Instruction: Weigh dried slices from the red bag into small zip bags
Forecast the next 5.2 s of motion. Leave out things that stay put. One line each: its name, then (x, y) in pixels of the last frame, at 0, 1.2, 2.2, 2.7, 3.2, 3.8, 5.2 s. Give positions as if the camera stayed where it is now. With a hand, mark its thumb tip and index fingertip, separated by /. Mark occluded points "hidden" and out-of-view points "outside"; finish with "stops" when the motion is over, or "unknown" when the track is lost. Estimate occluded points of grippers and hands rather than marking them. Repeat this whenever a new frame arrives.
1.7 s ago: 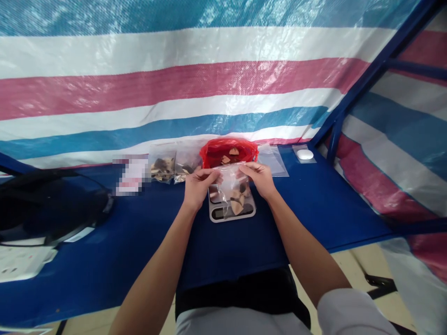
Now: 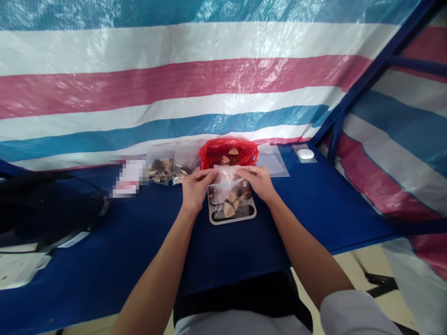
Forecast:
left hand: (219, 171)/(217, 171) (226, 173)/(222, 176) (228, 176)/(226, 175) stops

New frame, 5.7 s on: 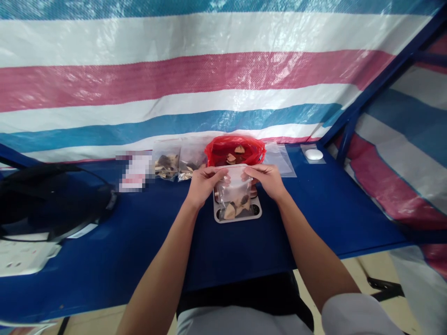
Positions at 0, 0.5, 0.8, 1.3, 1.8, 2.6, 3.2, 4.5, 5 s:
clear zip bag filled with dried slices: (235, 193) (232, 182) (217, 173) (186, 149) (165, 153) (161, 157) (163, 151) (164, 159) (164, 159)
left hand: (230, 171)/(228, 173) (218, 159)/(219, 161) (198, 148)/(202, 150) (188, 171)/(190, 151) (155, 160)/(165, 146) (170, 166)/(172, 155) (180, 168)/(183, 157) unknown
right hand: (245, 170)/(243, 173) (239, 175)/(235, 167) (221, 170)/(219, 166) (190, 144)/(188, 143) (185, 157)/(181, 153) (189, 168)/(182, 164) (207, 177)/(199, 171) (260, 185)/(257, 175) (260, 186)/(257, 175)

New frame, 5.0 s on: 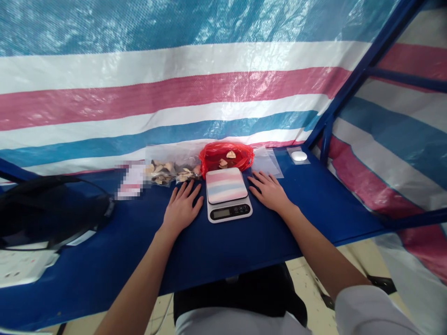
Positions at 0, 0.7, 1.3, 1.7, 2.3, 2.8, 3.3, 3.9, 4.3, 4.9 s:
small clear zip bag: hidden (266, 162) (265, 162) (267, 162) (241, 172) (229, 172) (230, 173) (219, 173) (209, 177) (215, 175)
left hand: (201, 198)/(200, 185) (201, 197)/(200, 185) (201, 197)/(201, 185) (201, 196)/(200, 188) (230, 166)/(232, 168) (223, 166)/(224, 163) (221, 157)/(219, 151) (211, 156)/(210, 157) (212, 160)/(213, 160) (217, 161)/(217, 160)
right hand: (251, 187)/(248, 178) (257, 174)/(255, 168) (260, 170)/(257, 169) (269, 165)/(266, 165) (248, 160)/(244, 161) (243, 159)/(240, 161) (227, 158)/(225, 160) (230, 150)/(226, 154) (217, 154)/(220, 162) (222, 163)/(220, 165)

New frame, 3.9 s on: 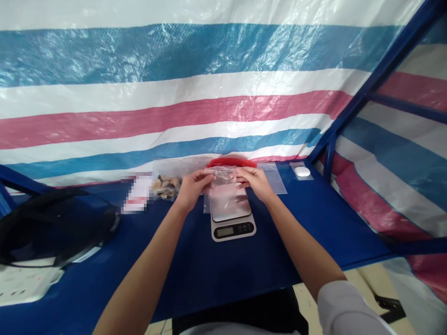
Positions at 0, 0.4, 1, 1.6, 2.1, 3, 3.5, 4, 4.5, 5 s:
small clear zip bag: (225, 191) (215, 195) (220, 192) (219, 193) (220, 190) (227, 192) (229, 189) stops
left hand: (217, 175)/(216, 174) (219, 178)/(219, 177) (223, 179)/(223, 177) (224, 173)/(221, 187) (222, 175)/(218, 185) (230, 182)/(225, 169) (242, 195)/(226, 166) (233, 187)/(226, 169) stops
right hand: (236, 169)/(232, 171) (223, 173)/(226, 179) (228, 181)/(225, 181) (226, 181)/(224, 184) (229, 179)/(229, 182) (229, 178)/(236, 184) (230, 178)/(235, 184) (234, 169)/(233, 173) (229, 170)/(227, 172) (226, 176)/(225, 179)

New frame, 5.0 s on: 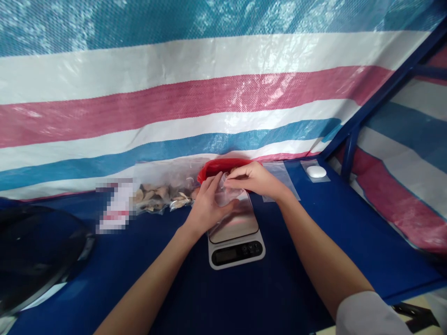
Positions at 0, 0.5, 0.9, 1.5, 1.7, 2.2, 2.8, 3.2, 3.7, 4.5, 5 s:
small clear zip bag: (227, 198) (222, 198) (222, 197) (205, 195) (206, 194) (205, 194) (207, 195) (209, 196) (210, 200) (207, 197) (208, 197)
left hand: (235, 201)/(225, 173) (235, 196)/(224, 171) (236, 198)/(224, 173) (220, 187)/(210, 170) (219, 187)/(210, 169) (219, 187)/(212, 170) (222, 188)/(213, 171) (224, 191)/(215, 173) (228, 197)/(219, 173) (221, 189)/(211, 173) (221, 190)/(215, 174)
right hand: (225, 185)/(225, 189) (220, 190)/(219, 191) (224, 186)/(223, 188) (232, 176)/(229, 175) (233, 173)/(229, 172) (234, 173)/(231, 171) (234, 175)/(231, 177) (227, 174)/(224, 175) (216, 191)/(210, 195) (227, 181)/(225, 186) (227, 181)/(226, 185)

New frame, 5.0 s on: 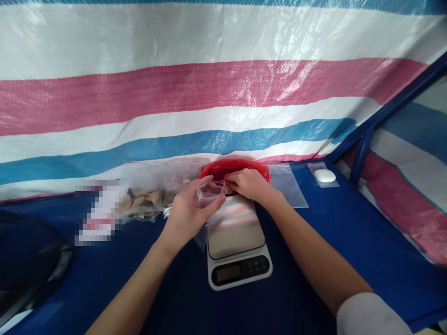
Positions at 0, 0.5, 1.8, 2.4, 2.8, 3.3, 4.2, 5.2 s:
dark brown dried slice: hidden hidden hidden hidden (229, 184) (219, 190) (221, 193) hidden
left hand: (224, 197)/(216, 177) (225, 198)/(216, 177) (219, 197)/(212, 176) (219, 198)/(213, 177) (221, 198)/(215, 177) (226, 203)/(224, 187) (228, 207)/(225, 181) (228, 205)/(224, 180)
right hand: (229, 184)/(227, 188) (231, 174)/(225, 175) (230, 186)/(223, 188) (228, 189)/(222, 190) (228, 185)/(221, 184) (220, 194)/(211, 195) (222, 198)/(214, 204) (219, 200)/(213, 201)

